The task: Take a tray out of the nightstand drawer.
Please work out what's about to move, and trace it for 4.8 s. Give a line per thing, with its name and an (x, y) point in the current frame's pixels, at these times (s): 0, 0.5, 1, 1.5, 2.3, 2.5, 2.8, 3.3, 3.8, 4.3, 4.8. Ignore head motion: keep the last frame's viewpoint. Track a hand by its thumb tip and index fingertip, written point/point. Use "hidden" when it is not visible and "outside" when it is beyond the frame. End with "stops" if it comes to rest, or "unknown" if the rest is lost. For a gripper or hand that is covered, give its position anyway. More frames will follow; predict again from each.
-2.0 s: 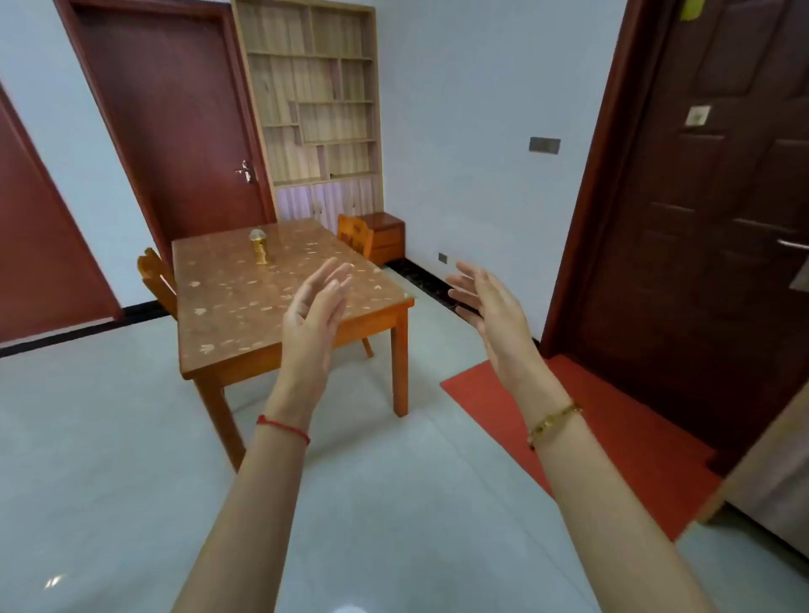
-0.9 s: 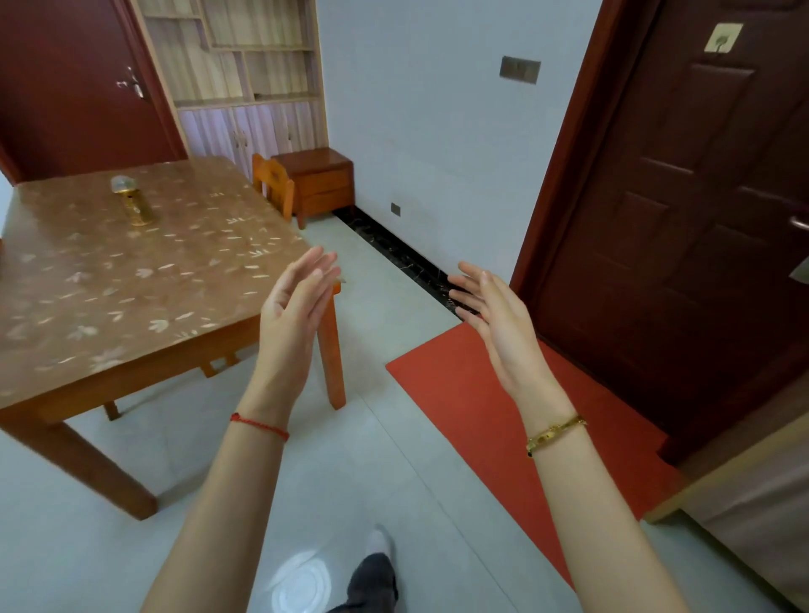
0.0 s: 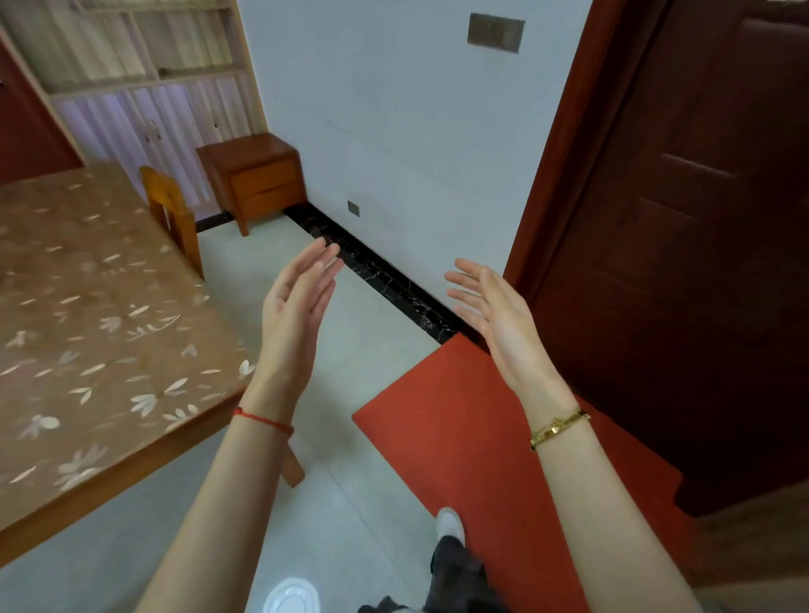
left hand: (320, 266)/(325, 243) (370, 189)/(365, 177) (338, 148)/(333, 142) (300, 117)/(297, 112) (277, 83)/(275, 80) (266, 80)/(263, 76) (243, 70)/(239, 67) (223, 61)/(222, 60) (221, 56)/(220, 55) (221, 74)/(221, 74) (238, 122)/(240, 127)
right hand: (483, 266)/(455, 262) (474, 174)/(453, 181) (419, 139)/(404, 147) (369, 109)/(358, 117) (328, 75)/(319, 82) (316, 73)/(307, 80) (291, 65)/(284, 73) (269, 60)/(263, 66) (259, 53)/(254, 60) (256, 72)/(252, 79) (264, 121)/(262, 127)

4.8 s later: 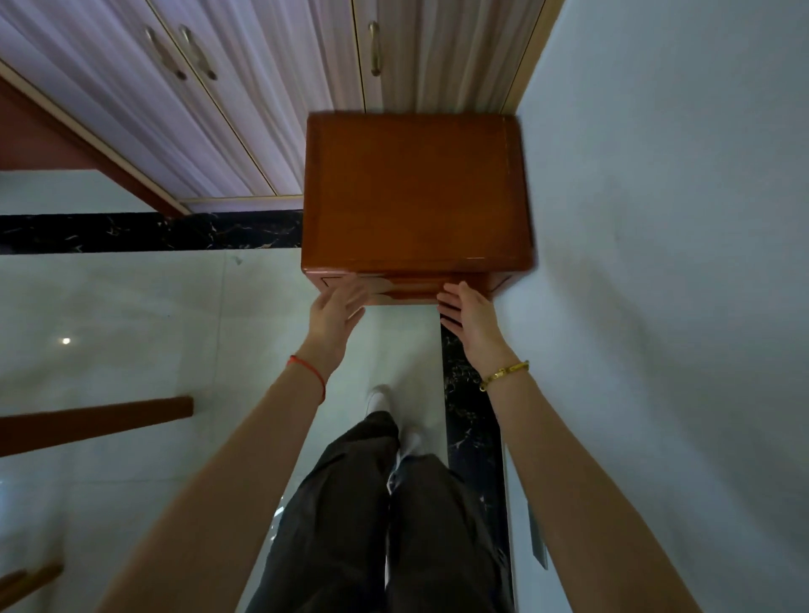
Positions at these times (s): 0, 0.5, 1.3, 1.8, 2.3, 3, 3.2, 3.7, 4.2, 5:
wooden nightstand top drawer: (415, 283) (415, 283) (413, 284) (415, 290) (417, 322) stops
white tray with green leaf pattern: hidden hidden hidden (423, 298) (423, 298) (423, 298) (423, 298) (422, 307) (422, 312) (416, 315)
left hand: (357, 282)/(361, 279) (392, 284)/(397, 283) (397, 288)/(400, 282) (392, 312)/(392, 300) (392, 363)/(392, 349) (393, 378)/(391, 360) (392, 365)/(398, 366) (378, 311)/(378, 306) (370, 317)/(368, 323) (361, 325)/(361, 313)
right hand: (458, 286)/(440, 290) (452, 286)/(444, 291) (435, 281)/(434, 280) (436, 300)/(435, 297) (438, 346)/(438, 346) (437, 357)/(436, 355) (439, 357)/(437, 360) (476, 316)/(467, 322) (474, 321)/(478, 322) (480, 327)/(483, 323)

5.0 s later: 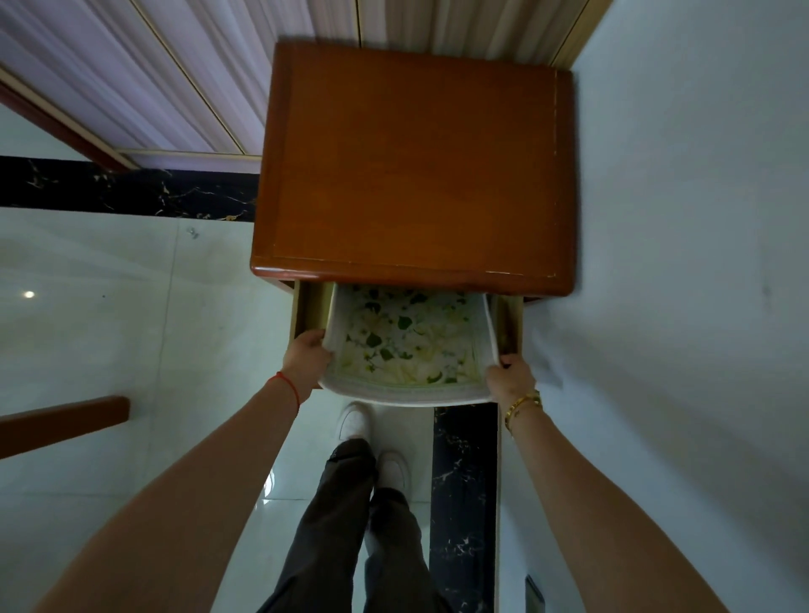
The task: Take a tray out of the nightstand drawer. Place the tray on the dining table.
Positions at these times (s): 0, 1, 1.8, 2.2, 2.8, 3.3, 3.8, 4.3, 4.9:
white tray with green leaf pattern: (408, 340) (120, 534) hidden hidden hidden hidden outside outside outside
left hand: (329, 356)/(332, 335) outside unknown
right hand: (494, 370)/(498, 361) (358, 578)/(351, 571) unknown

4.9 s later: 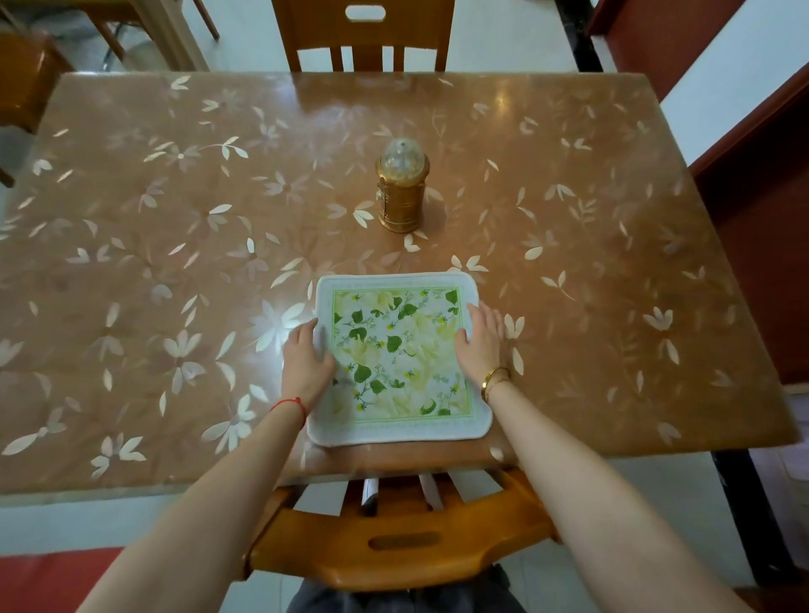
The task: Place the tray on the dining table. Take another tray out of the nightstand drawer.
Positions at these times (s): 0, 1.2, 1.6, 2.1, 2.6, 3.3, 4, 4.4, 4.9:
left hand: (327, 352)/(315, 323) (355, 305)/(349, 273) (355, 319)/(344, 286) (351, 361)/(333, 332) (357, 425)/(341, 387) (344, 450)/(313, 418) (431, 393)/(433, 374) (639, 499)/(645, 480) outside
right hand: (463, 330)/(470, 307) (436, 302)/(441, 274) (441, 312)/(454, 286) (449, 355)/(464, 327) (439, 405)/(448, 371) (462, 430)/(485, 403) (578, 417)/(553, 409) outside/(751, 599) outside

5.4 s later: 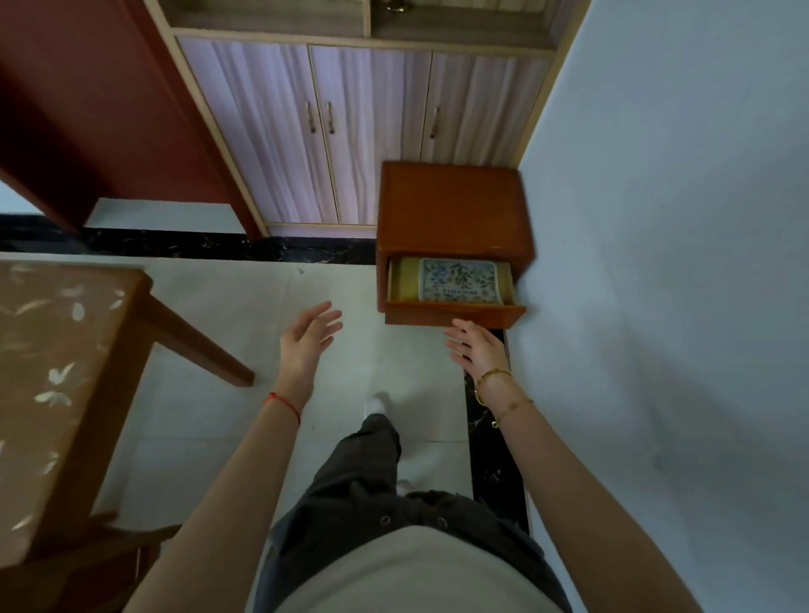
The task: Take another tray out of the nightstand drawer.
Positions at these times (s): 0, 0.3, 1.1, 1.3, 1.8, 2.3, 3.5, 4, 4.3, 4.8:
wildflower tray printed BEAUTIFUL: (458, 281) (458, 281) (458, 281) (458, 281) (458, 281) (462, 287) (461, 285) (445, 254) (403, 216) (266, 163)
left hand: (326, 317)/(332, 308) (370, 259)/(375, 256) (427, 221)/(426, 224) (437, 227)/(434, 232) (439, 263)/(436, 265) (434, 283)/(431, 287) (420, 294)/(417, 289) (404, 287)/(401, 275) (369, 267)/(363, 244) (237, 227)/(220, 200)
right hand: (464, 324)/(451, 326) (482, 281)/(471, 285) (514, 242)/(505, 251) (517, 252)/(510, 262) (505, 269)/(501, 280) (499, 294)/(498, 299) (510, 294)/(506, 297) (509, 266)/(501, 261) (474, 224)/(468, 213) (352, 168)/(345, 156)

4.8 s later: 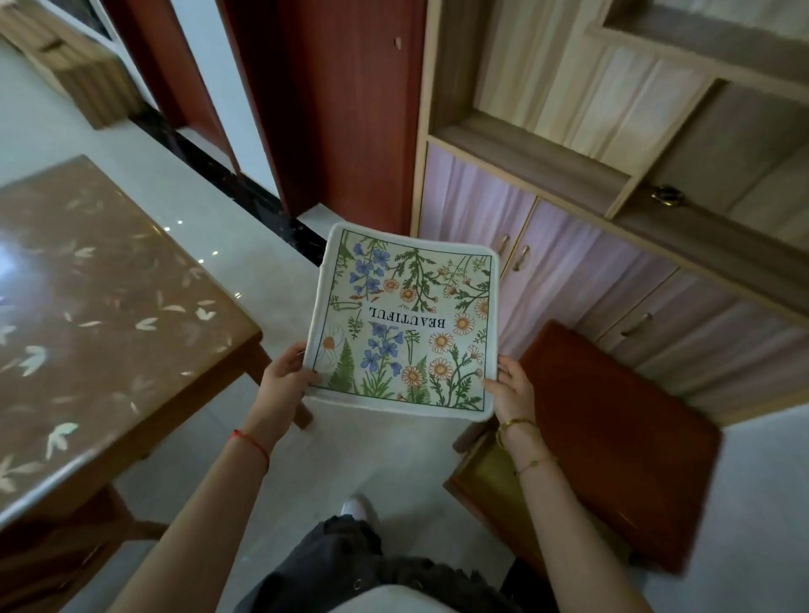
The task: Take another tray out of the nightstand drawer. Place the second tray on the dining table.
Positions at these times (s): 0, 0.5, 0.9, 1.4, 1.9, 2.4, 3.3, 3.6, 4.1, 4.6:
wildflower tray printed BEAUTIFUL: (404, 321) (347, 226) (324, 155) (258, 114) (178, 64) (128, 41) outside outside outside outside
left hand: (323, 384)/(327, 350) (278, 284)/(278, 260) (273, 211)/(268, 189) (227, 170)/(218, 151) (150, 111)/(141, 101) (107, 84)/(96, 72) outside outside outside outside
right hand: (483, 386)/(485, 364) (420, 272)/(419, 252) (391, 181)/(390, 167) (324, 129)/(316, 109) (242, 80)/(233, 59) (189, 53)/(179, 36) (49, 22)/(38, 13) outside outside outside

